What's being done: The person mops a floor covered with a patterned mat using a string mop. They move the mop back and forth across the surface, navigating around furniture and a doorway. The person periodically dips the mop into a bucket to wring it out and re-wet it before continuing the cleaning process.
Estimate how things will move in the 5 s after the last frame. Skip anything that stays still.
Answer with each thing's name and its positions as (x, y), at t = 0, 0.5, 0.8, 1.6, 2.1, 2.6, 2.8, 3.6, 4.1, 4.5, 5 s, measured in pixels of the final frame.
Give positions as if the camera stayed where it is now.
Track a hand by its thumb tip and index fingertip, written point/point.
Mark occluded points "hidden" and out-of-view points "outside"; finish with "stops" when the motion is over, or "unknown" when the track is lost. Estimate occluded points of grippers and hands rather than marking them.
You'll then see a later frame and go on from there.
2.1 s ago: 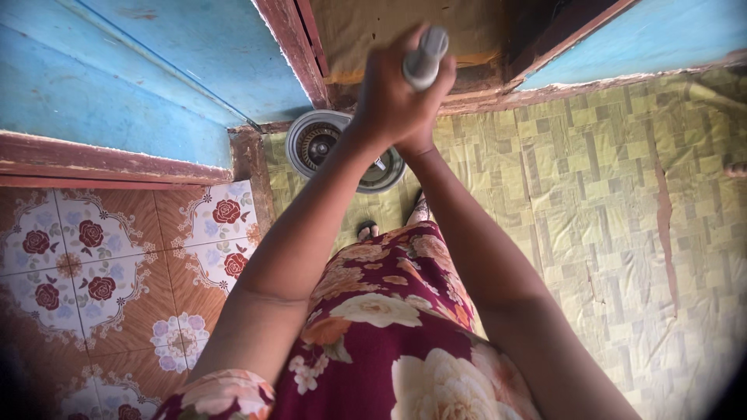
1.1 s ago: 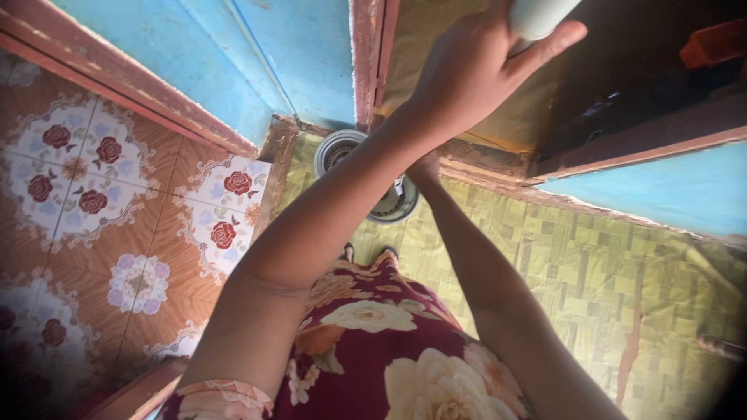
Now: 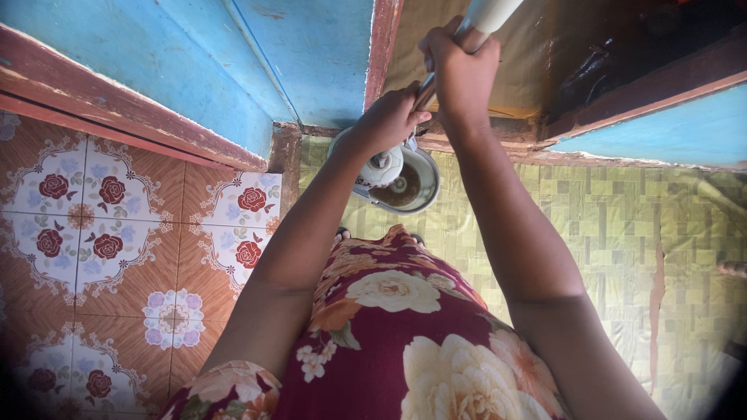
string spin mop with metal handle: (425, 96) (394, 91) (387, 98) (391, 81) (388, 23) (366, 20) outside (367, 41) (401, 61) (520, 111) outside
left hand: (431, 115)/(420, 101) (381, 126)/(382, 117) (371, 129)/(372, 117) (423, 40)/(413, 19) (395, 67)/(384, 60) outside outside outside/(379, 6) outside outside outside
right hand: (434, 37)/(433, 49) (373, 82)/(379, 91) (363, 96)/(365, 100) (366, 93)/(367, 81) outside outside outside (352, 59)/(346, 49) outside outside outside

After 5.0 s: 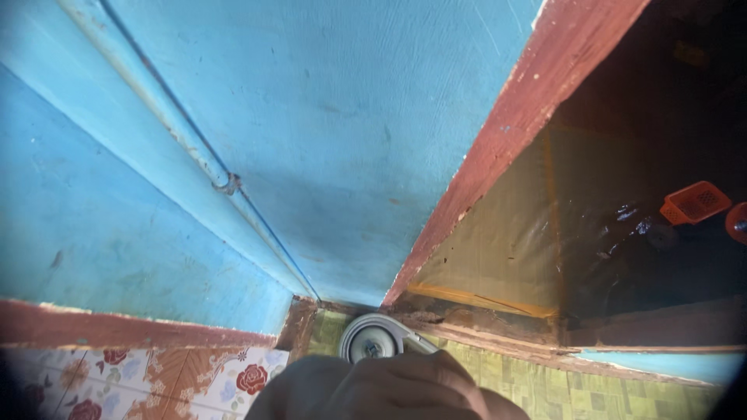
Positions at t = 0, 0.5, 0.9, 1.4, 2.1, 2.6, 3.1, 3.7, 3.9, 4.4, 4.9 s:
string spin mop with metal handle: (376, 352) (405, 368) (390, 337) (402, 293) (399, 288) (385, 288) (375, 299) outside outside outside outside
left hand: outside (443, 390)/(424, 374) (427, 321)/(418, 320) (427, 304)/(417, 291) (419, 319)/(409, 329) (407, 314)/(401, 325) (395, 317)/(390, 323) outside outside outside outside
right hand: (387, 284)/(389, 262) (374, 335)/(376, 307) (370, 335)/(380, 308) (398, 337)/(395, 320) (378, 316)/(374, 310) (392, 319)/(373, 315) (417, 348)/(424, 309) outside outside outside outside

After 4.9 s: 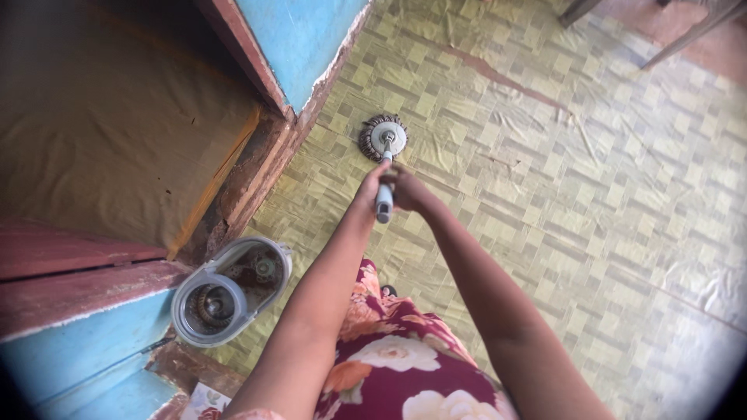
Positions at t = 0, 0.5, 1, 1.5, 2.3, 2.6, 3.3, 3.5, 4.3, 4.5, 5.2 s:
string spin mop with metal handle: (385, 173) (403, 121) (399, 115) (394, 119) outside (398, 26) (434, 88) (439, 72) outside outside outside
left hand: (380, 158)/(396, 174) (423, 126)/(414, 138) (414, 140)/(413, 147) (435, 178)/(433, 176) (434, 0)/(428, 11) (442, 71)/(431, 86) (491, 124)/(477, 134) (492, 107)/(478, 120) (475, 8)/(471, 17) (482, 8)/(479, 13) outside/(470, 6)
right hand: (387, 197)/(385, 170) (417, 123)/(406, 133) (401, 163)/(401, 167) (406, 175)/(400, 179) (400, 42)/(398, 46) (415, 89)/(407, 92) (479, 132)/(441, 125) (471, 118)/(441, 119) (470, 6)/(473, 8) outside outside

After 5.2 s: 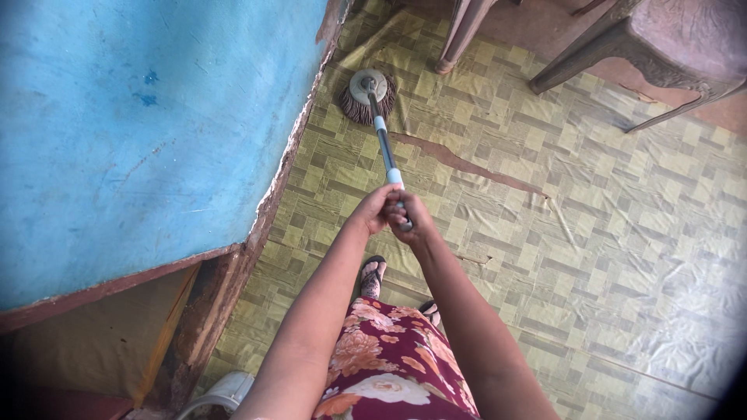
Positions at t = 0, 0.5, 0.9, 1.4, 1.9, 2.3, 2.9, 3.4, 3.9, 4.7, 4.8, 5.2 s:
string spin mop with metal handle: (383, 136) (381, 97) (424, 167) (447, 204) (439, 97) (444, 77) (479, 187) (502, 212) (527, 146) (547, 48) (551, 20) outside
left hand: (396, 183)/(399, 192) (388, 160)/(385, 152) (440, 226)/(423, 215) (470, 268)/(457, 267) (453, 152)/(443, 155) (464, 136)/(447, 137) (513, 253)/(496, 254) (521, 278)/(502, 278) (547, 209)/(525, 213) (564, 106)/(548, 115) (566, 80)/(553, 89) (574, 45)/(567, 52)
right hand: (392, 192)/(395, 197) (384, 140)/(389, 146) (440, 221)/(440, 225) (445, 263)/(445, 271) (429, 146)/(423, 155) (436, 136)/(429, 144) (482, 242)/(481, 255) (485, 253)/(480, 256) (515, 195)/(509, 205) (527, 112)/(517, 121) (533, 89)/(522, 100) (558, 43)/(552, 61)

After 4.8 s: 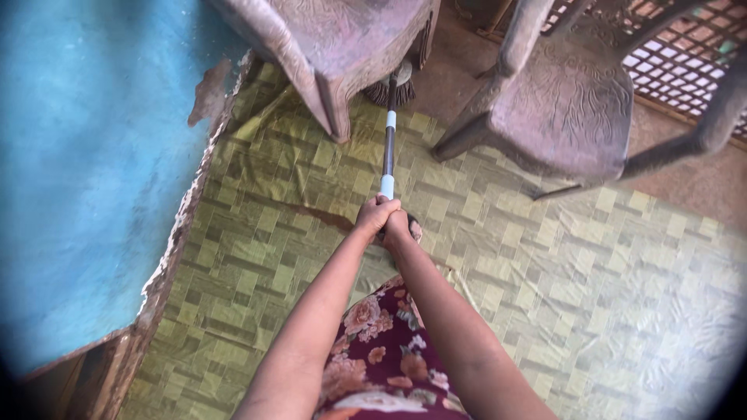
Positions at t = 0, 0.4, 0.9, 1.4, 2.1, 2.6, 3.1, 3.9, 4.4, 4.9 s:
string spin mop with metal handle: (390, 134) (415, 86) (415, 118) (396, 205) (394, 117) (402, 114) (443, 228) (416, 152) (393, 172) (395, 162)
left hand: (397, 204)/(392, 207) (427, 152)/(425, 155) (434, 180)/(428, 183) (439, 272)/(420, 262) (451, 166)/(427, 162) (471, 167)/(438, 163) (517, 323)/(477, 295) (462, 223)/(418, 209) (399, 240)/(397, 234) (378, 218)/(381, 213)
right hand: (385, 198)/(379, 206) (414, 147)/(409, 165) (419, 179)/(420, 196) (416, 272)/(416, 266) (425, 168)/(424, 181) (440, 164)/(440, 182) (471, 286)/(455, 297) (423, 208)/(407, 212) (397, 224)/(386, 223) (397, 215)/(396, 213)

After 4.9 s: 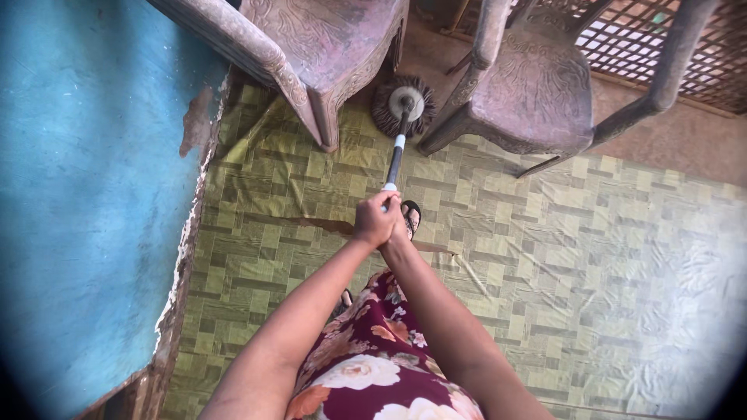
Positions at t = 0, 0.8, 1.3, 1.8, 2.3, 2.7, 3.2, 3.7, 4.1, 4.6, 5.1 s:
string spin mop with metal handle: (398, 149) (442, 56) (431, 134) (424, 147) (447, 71) (434, 105) (395, 241) (400, 256) (434, 312) (457, 358) (439, 270)
left hand: (396, 199)/(397, 195) (445, 106)/(444, 104) (444, 192)/(431, 196) (439, 197)/(435, 207) (467, 112)/(463, 115) (450, 164)/(424, 155) (421, 309)/(394, 294) (421, 316)/(407, 300) (490, 391)/(459, 361) outside (486, 349)/(444, 316)
right hand: (403, 200)/(402, 198) (431, 118)/(423, 124) (428, 185)/(416, 187) (424, 197)/(413, 205) (444, 125)/(429, 137) (432, 159)/(413, 175) (389, 278)/(376, 287) (405, 296)/(398, 311) (463, 355)/(454, 366) (470, 382)/(455, 378) (442, 299)/(434, 315)

